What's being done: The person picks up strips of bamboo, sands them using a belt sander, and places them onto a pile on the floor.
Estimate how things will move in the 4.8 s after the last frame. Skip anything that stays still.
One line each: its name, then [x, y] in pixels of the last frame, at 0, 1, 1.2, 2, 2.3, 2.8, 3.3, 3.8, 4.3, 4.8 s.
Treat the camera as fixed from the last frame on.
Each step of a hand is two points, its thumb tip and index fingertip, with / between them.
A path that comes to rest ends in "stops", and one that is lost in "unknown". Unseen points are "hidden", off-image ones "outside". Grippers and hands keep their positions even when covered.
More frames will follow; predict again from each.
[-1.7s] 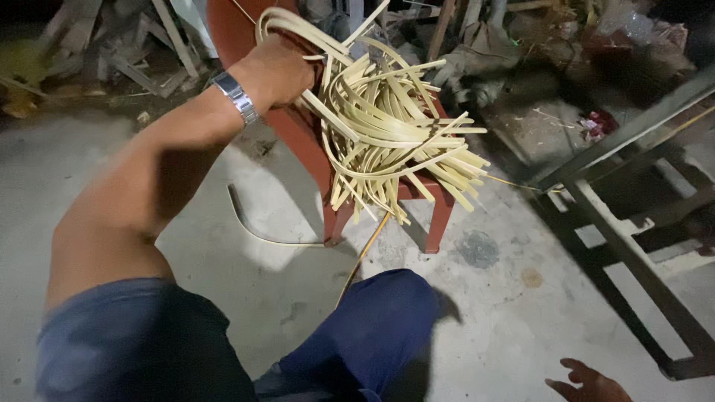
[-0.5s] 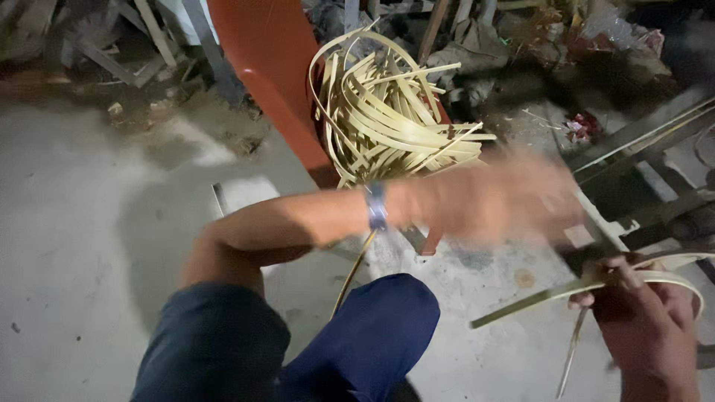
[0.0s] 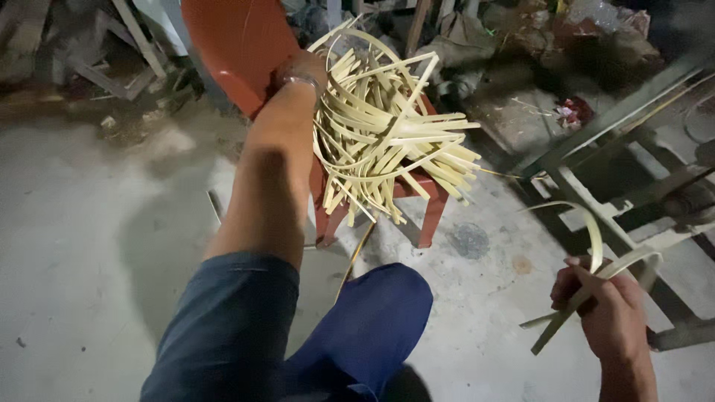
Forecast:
bundle of curved bamboo strips: [592, 268] [580, 272] [588, 275] outside outside hidden hidden hidden hidden hidden
left hand: [314, 71]/[309, 68] [371, 43]/[351, 50] [366, 63]/[359, 61] outside outside unknown
right hand: [587, 271]/[570, 262] [568, 272]/[556, 267] [574, 268]/[563, 271] [611, 128]/[588, 139] unknown

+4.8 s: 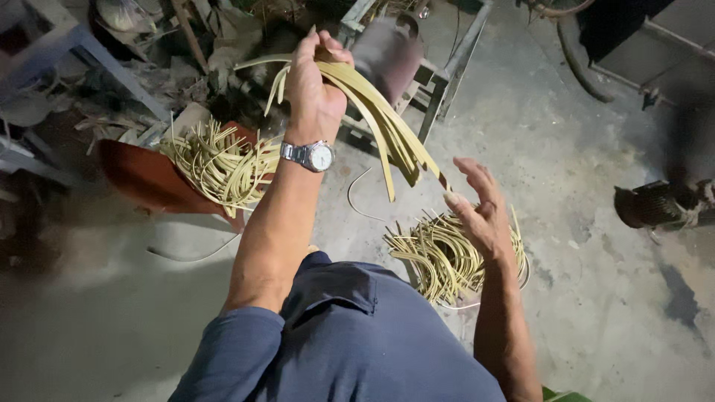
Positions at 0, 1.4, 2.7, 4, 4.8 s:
bundle of curved bamboo strips: [352, 87] outside outside [401, 6] [395, 19]
left hand: [313, 33]/[319, 39] outside [408, 6]/outside [305, 208]/[307, 216] [309, 164]/[310, 166]
right hand: [445, 198]/[457, 159] [422, 26]/[389, 32] [399, 24]/[395, 28] [416, 18]/[417, 37] [408, 33]/[412, 47]

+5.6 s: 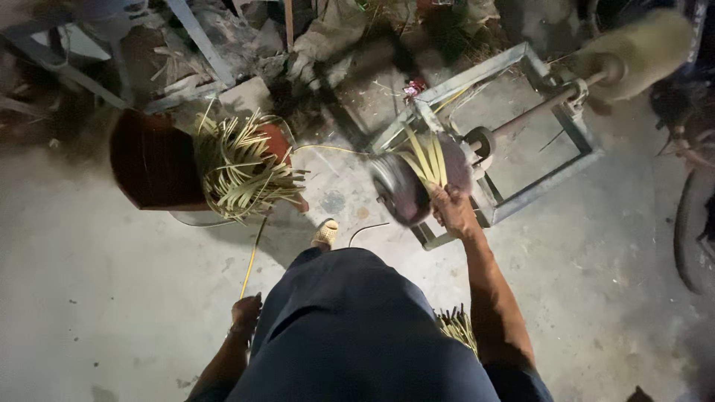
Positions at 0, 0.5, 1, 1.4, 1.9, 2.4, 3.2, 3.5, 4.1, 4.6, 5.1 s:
bundle of curved bamboo strips: [429, 163] [401, 181] [428, 140] [432, 146] [432, 171] [432, 181] [493, 265] [496, 275] [425, 114] [393, 154] [425, 169]
left hand: [264, 286]/[266, 294] [271, 258]/[274, 264] [322, 200]/[290, 159] [365, 145]/[366, 120] [358, 161]/[374, 146] [362, 170]/[374, 159] [429, 255]/[447, 222] [453, 287]/[529, 226] [442, 125]/[442, 124] [404, 122]/[398, 126] [424, 229]/[413, 240]
right hand: [433, 186]/[433, 197] [431, 207]/[424, 209] [457, 204]/[445, 218] [451, 204]/[436, 209] [449, 224]/[432, 231] [447, 239]/[433, 245] [502, 340]/[478, 343] [541, 335]/[528, 299] [399, 249]/[463, 172] [377, 210]/[388, 198] [435, 201]/[426, 207]

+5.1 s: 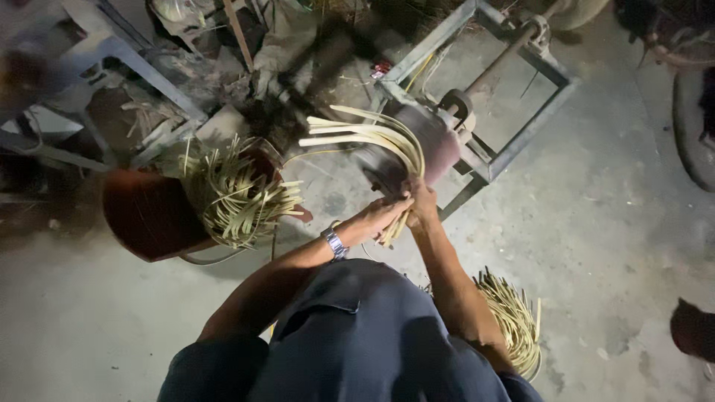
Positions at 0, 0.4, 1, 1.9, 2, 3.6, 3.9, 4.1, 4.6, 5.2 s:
bundle of curved bamboo strips: [397, 143] [400, 138] [400, 140] [429, 147] [432, 147] [404, 148] [407, 146] [401, 153] [394, 162] [387, 162]
left hand: [410, 200]/[404, 215] [413, 201]/[403, 227] [413, 204]/[413, 214] [445, 194]/[433, 148] [447, 196]/[436, 150] [265, 273]/[271, 280] [343, 222]/[348, 210] [393, 185]/[406, 184] [358, 206]/[363, 203] [281, 312]/[285, 319]
right hand: [416, 172]/[409, 180] [416, 169]/[411, 181] [417, 171]/[414, 183] [439, 191]/[434, 195] [440, 193]/[435, 198] [398, 165]/[404, 162] [405, 167]/[404, 170] [397, 168]/[397, 178] [391, 165]/[387, 167] [391, 167]/[393, 172]

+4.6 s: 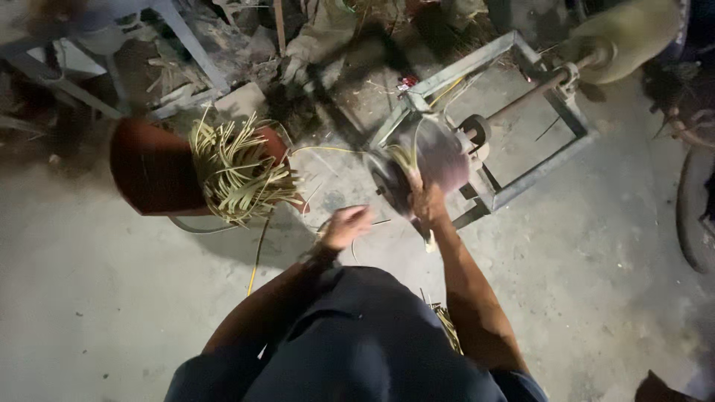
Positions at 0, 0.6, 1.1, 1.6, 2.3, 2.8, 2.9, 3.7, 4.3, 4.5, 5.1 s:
bundle of curved bamboo strips: [413, 176] [407, 173] [423, 161] [398, 147] [454, 170] [444, 201] [447, 191] [413, 134] [391, 147] [398, 142] [448, 168]
left hand: [368, 211]/[373, 209] [267, 298]/[270, 306] [263, 290]/[265, 293] [292, 244]/[292, 237] [317, 235]/[303, 218] [404, 264]/[437, 187] [413, 256]/[426, 222] [393, 185]/[390, 185] [374, 223]/[375, 216] [363, 223]/[364, 218] [371, 229]/[372, 224]
right hand: [410, 179]/[406, 180] [409, 181]/[409, 186] [421, 183]/[415, 192] [431, 188]/[413, 204] [481, 233]/[458, 248] [464, 263]/[469, 241] [467, 239]/[477, 219] [424, 183]/[412, 196] [410, 181]/[406, 200] [422, 181]/[424, 194] [454, 224]/[445, 239]

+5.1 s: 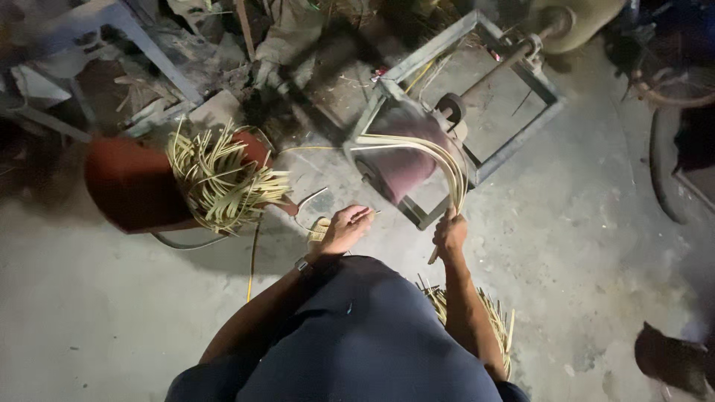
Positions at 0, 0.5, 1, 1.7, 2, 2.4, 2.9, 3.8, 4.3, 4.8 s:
bundle of curved bamboo strips: [438, 154] [492, 204] [427, 276] [393, 362] [376, 371] [369, 366] [389, 331] [389, 331] [389, 331] hidden
single curved bamboo strip: [355, 235] [355, 235] [355, 235] [355, 235] [355, 235] [355, 235] [343, 260] [319, 234] [301, 235] [266, 231]
single curved bamboo strip: [302, 203] [302, 203] [302, 203] [302, 203] [302, 203] [302, 203] [298, 212] [295, 220] [280, 234] [240, 232]
left hand: [371, 217]/[372, 214] [445, 240]/[458, 222] [425, 302]/[423, 311] [345, 359]/[342, 350] [313, 309]/[314, 301] [324, 255]/[327, 248] [332, 246]/[341, 247] [298, 247]/[300, 242] [325, 257]/[327, 252] [222, 232]/[207, 225]
right hand: [451, 204]/[444, 220] [473, 268]/[474, 271] [361, 335]/[413, 334] [375, 395]/[387, 399] [363, 398]/[367, 401] [352, 368]/[358, 369] [390, 356]/[402, 353] [329, 272]/[331, 272] [326, 248]/[323, 251] [303, 242]/[304, 244]

